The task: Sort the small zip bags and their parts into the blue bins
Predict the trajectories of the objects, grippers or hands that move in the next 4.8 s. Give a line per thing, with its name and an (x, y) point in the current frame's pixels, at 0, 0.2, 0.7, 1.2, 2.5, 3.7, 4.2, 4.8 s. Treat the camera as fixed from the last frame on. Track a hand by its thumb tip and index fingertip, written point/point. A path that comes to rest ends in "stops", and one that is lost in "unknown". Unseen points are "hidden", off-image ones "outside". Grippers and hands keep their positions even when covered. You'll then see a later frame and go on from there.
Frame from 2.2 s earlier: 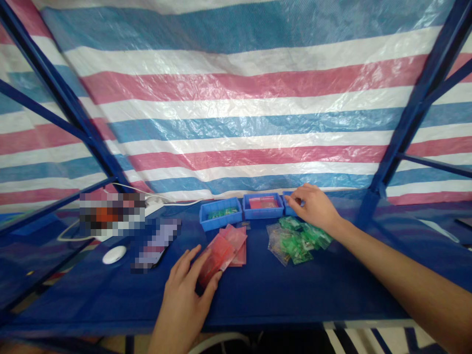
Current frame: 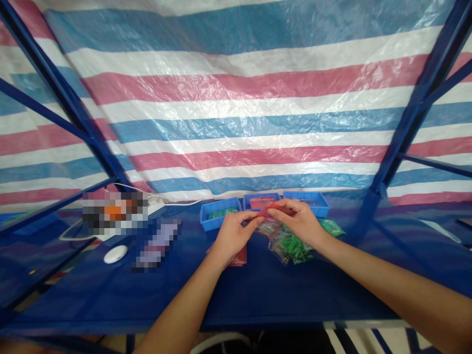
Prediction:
left hand: (263, 219)/(266, 218) (265, 222)/(267, 219) (260, 214)/(262, 213) (258, 214)/(255, 201) (257, 212)/(261, 215) (255, 214)/(259, 213) (255, 212)/(256, 205) (260, 216)/(264, 215)
right hand: (270, 213)/(270, 211) (271, 213)/(270, 212) (270, 215)/(268, 214) (271, 213)/(270, 211) (270, 215)/(271, 214) (273, 210)/(271, 199) (272, 211)/(273, 209) (269, 214)/(262, 213)

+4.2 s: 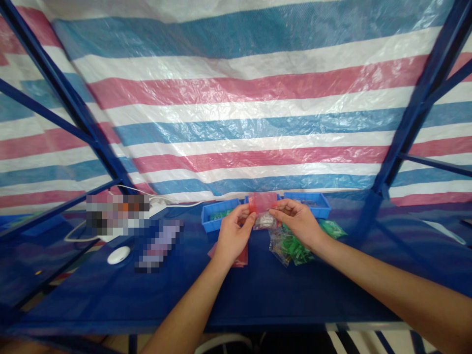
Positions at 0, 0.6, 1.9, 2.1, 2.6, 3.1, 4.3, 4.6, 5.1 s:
pink zip bag: (263, 209) (263, 204) (253, 203) (230, 195) (249, 188) (273, 202) stops
left hand: (256, 213)/(257, 206) (261, 217)/(264, 216) (251, 214)/(254, 206) (234, 208)/(234, 197) (250, 199)/(251, 188) (270, 213)/(275, 203) (276, 213)/(281, 213) (274, 215)/(285, 208) (273, 207)/(276, 208)
right hand: (272, 213)/(274, 210) (270, 215)/(263, 214) (272, 211)/(270, 208) (272, 211)/(270, 208) (269, 226)/(264, 223) (272, 227)/(269, 228) (269, 227)/(271, 232) (269, 228)/(271, 234) (268, 231)/(269, 233)

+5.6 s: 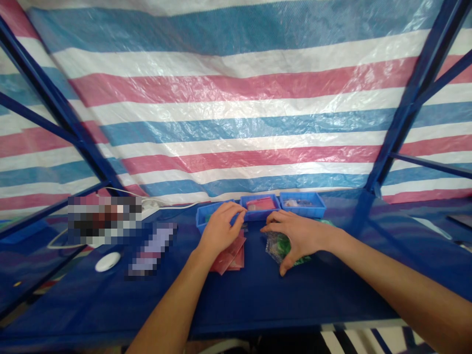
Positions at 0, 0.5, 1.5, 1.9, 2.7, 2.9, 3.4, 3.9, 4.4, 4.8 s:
clear zip bag with small parts: (275, 242) (272, 237) (263, 218) (264, 221) (270, 223) (269, 224) (266, 223) stops
left hand: (244, 214)/(249, 215) (252, 221)/(258, 222) (260, 221)/(262, 212) (259, 221)/(264, 217) (265, 232)/(266, 213) (265, 232)/(267, 212) (260, 233)/(263, 213) (262, 233)/(264, 212) (259, 233)/(263, 209) (261, 235)/(268, 211)
right hand: (285, 276)/(260, 233) (266, 243)/(258, 235) (265, 220)/(263, 215) (266, 219)/(265, 215) (267, 231)/(264, 223) (265, 231)/(264, 224) (264, 229)/(261, 221) (263, 234)/(263, 223) (263, 230)/(264, 225) (264, 231)/(267, 226)

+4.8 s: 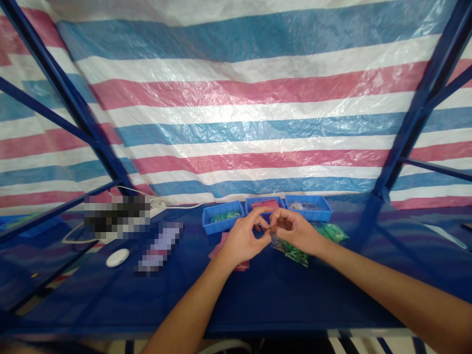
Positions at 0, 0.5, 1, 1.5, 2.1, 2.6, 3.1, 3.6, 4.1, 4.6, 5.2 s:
clear zip bag with small parts: (272, 226) (274, 225) (273, 220) (266, 215) (268, 212) (266, 216) (264, 214) (264, 215) (279, 206) (298, 206) (296, 203)
left hand: (268, 235)/(275, 212) (270, 232)/(274, 212) (276, 230)/(275, 227) (268, 222)/(272, 222) (262, 216)/(266, 215) (267, 218)/(268, 211) (261, 216)/(263, 214) (261, 216)/(257, 205) (260, 216)/(258, 204) (267, 227)/(270, 226) (270, 230)/(274, 227)
right hand: (271, 231)/(274, 227) (271, 229)/(275, 224) (273, 218)/(276, 218) (274, 214)/(274, 214) (275, 214)/(270, 210) (272, 223)/(264, 219) (273, 219)/(268, 216) (273, 219)/(267, 217) (283, 212)/(275, 204) (294, 202)/(297, 206) (295, 257)/(283, 231)

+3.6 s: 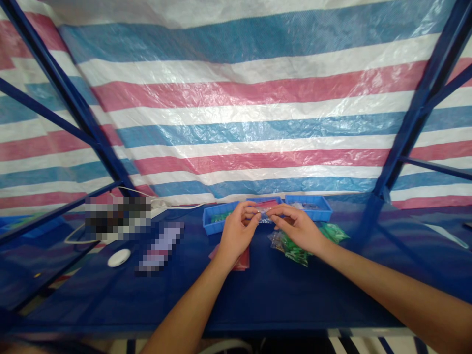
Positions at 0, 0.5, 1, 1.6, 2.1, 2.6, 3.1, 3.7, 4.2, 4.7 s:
clear zip bag with small parts: (264, 215) (279, 206) (298, 206) stops
zip bag of green parts: hidden hidden (292, 238) (292, 238) (285, 233) (281, 228) (279, 227) (271, 216) (275, 217) (277, 218)
left hand: (261, 216)/(257, 205) (260, 216)/(258, 204) (267, 227)/(270, 225) (270, 230)/(274, 227) (265, 223)/(270, 223) (268, 232)/(273, 220) (275, 236)/(275, 218) (267, 222)/(268, 218) (271, 229)/(273, 215) (271, 227)/(272, 212)
right hand: (273, 219)/(267, 217) (283, 212)/(275, 204) (294, 202)/(297, 206) (295, 257)/(283, 231) (284, 238)/(275, 232) (276, 224)/(270, 220) (278, 215)/(278, 209) (273, 222)/(274, 215) (279, 226)/(279, 217) (275, 229)/(277, 221)

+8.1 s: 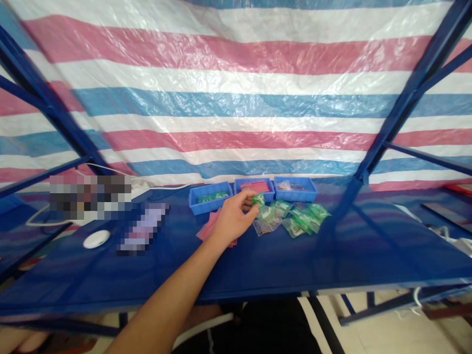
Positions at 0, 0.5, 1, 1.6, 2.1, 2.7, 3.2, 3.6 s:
zip bag of green parts: (257, 200) (257, 197) (253, 198) (255, 195) (256, 193) (255, 196) (255, 195) (237, 183)
left hand: (259, 205)/(260, 197) (259, 202)/(259, 192) (253, 202)/(256, 193) (254, 203)/(253, 189) (252, 198)/(247, 188) (258, 207)/(260, 191) (254, 199)/(257, 196) (234, 187)/(233, 179)

